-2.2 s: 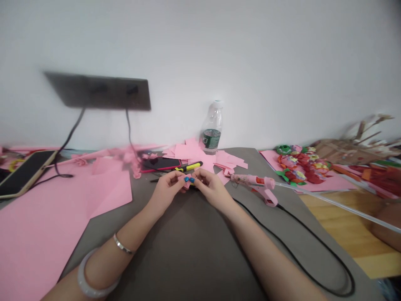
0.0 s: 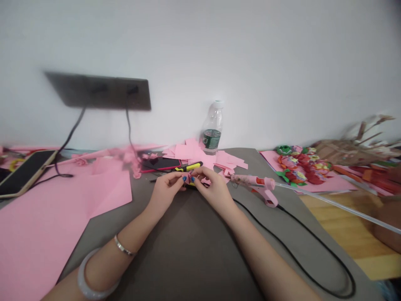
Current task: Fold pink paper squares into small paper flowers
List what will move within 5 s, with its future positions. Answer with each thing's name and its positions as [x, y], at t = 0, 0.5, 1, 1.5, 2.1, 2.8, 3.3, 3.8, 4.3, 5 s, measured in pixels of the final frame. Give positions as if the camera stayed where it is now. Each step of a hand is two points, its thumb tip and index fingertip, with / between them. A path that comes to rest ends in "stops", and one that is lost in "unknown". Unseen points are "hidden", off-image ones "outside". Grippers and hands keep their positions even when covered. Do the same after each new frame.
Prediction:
left hand: [188, 177]/[190, 175] [190, 178]/[191, 179] [187, 177]/[188, 176] [190, 177]/[189, 177] [191, 178]/[190, 178] [193, 184]/[191, 178] [194, 184]/[192, 180] [196, 184]/[192, 185] [193, 180]/[191, 180] [190, 177]/[191, 182]
right hand: [195, 178]/[192, 178] [197, 179]/[194, 181] [195, 187]/[193, 186] [194, 183]/[193, 186] [195, 181]/[196, 183] [195, 176]/[195, 178] [192, 178]/[194, 180] [193, 177]/[193, 177] [193, 178]/[196, 180] [194, 177]/[195, 180]

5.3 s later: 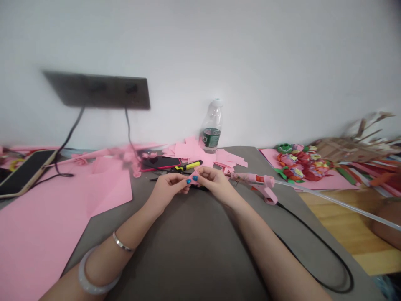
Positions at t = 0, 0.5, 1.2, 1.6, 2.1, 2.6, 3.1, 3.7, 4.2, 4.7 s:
left hand: [193, 180]/[192, 182] [193, 180]/[191, 184] [196, 184]/[192, 190] [192, 184]/[184, 188] [192, 179]/[187, 184] [193, 179]/[193, 178] [194, 181]/[195, 183] [189, 177]/[191, 177] [191, 178]/[192, 177] [191, 178]/[189, 179]
right hand: [193, 175]/[195, 180] [192, 178]/[195, 181] [192, 178]/[193, 180] [191, 178]/[189, 174] [193, 176]/[188, 174] [198, 178]/[191, 175] [195, 176]/[189, 180] [198, 178]/[188, 180] [193, 175]/[194, 174] [191, 177]/[193, 178]

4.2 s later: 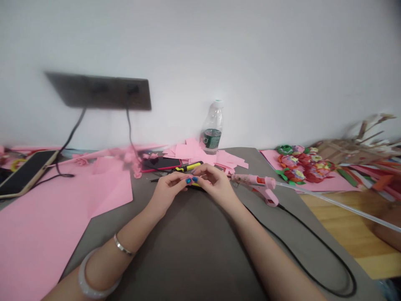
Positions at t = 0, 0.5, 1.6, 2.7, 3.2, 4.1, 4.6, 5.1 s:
small folded pink paper: [190, 178] [190, 184] [188, 187] [191, 185] [192, 184] [194, 179] [193, 180] [189, 178]
right hand: [194, 176]/[195, 175] [192, 178]/[194, 179] [192, 183]/[193, 185] [195, 180]/[196, 187] [194, 180]/[196, 187] [193, 179]/[198, 189] [195, 175]/[201, 188] [193, 180]/[189, 175]

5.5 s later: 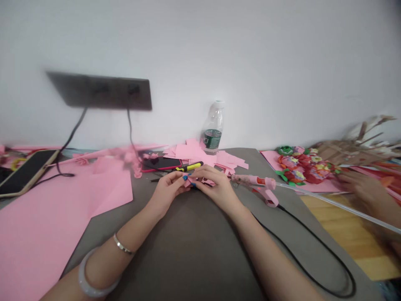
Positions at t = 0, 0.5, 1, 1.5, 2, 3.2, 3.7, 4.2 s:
right hand: [193, 180]/[189, 179] [194, 177]/[194, 181] [198, 175]/[197, 178] [192, 178]/[195, 181] [192, 179]/[193, 180] [192, 178]/[195, 184] stops

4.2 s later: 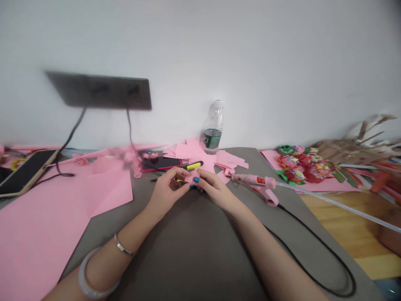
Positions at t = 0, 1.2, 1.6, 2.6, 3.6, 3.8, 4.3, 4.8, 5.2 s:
left hand: [191, 183]/[189, 177] [187, 176]/[187, 176] [187, 175]/[183, 175] [187, 176]/[182, 176] [192, 179]/[187, 174] [192, 178]/[188, 175] [193, 181]/[191, 175] stops

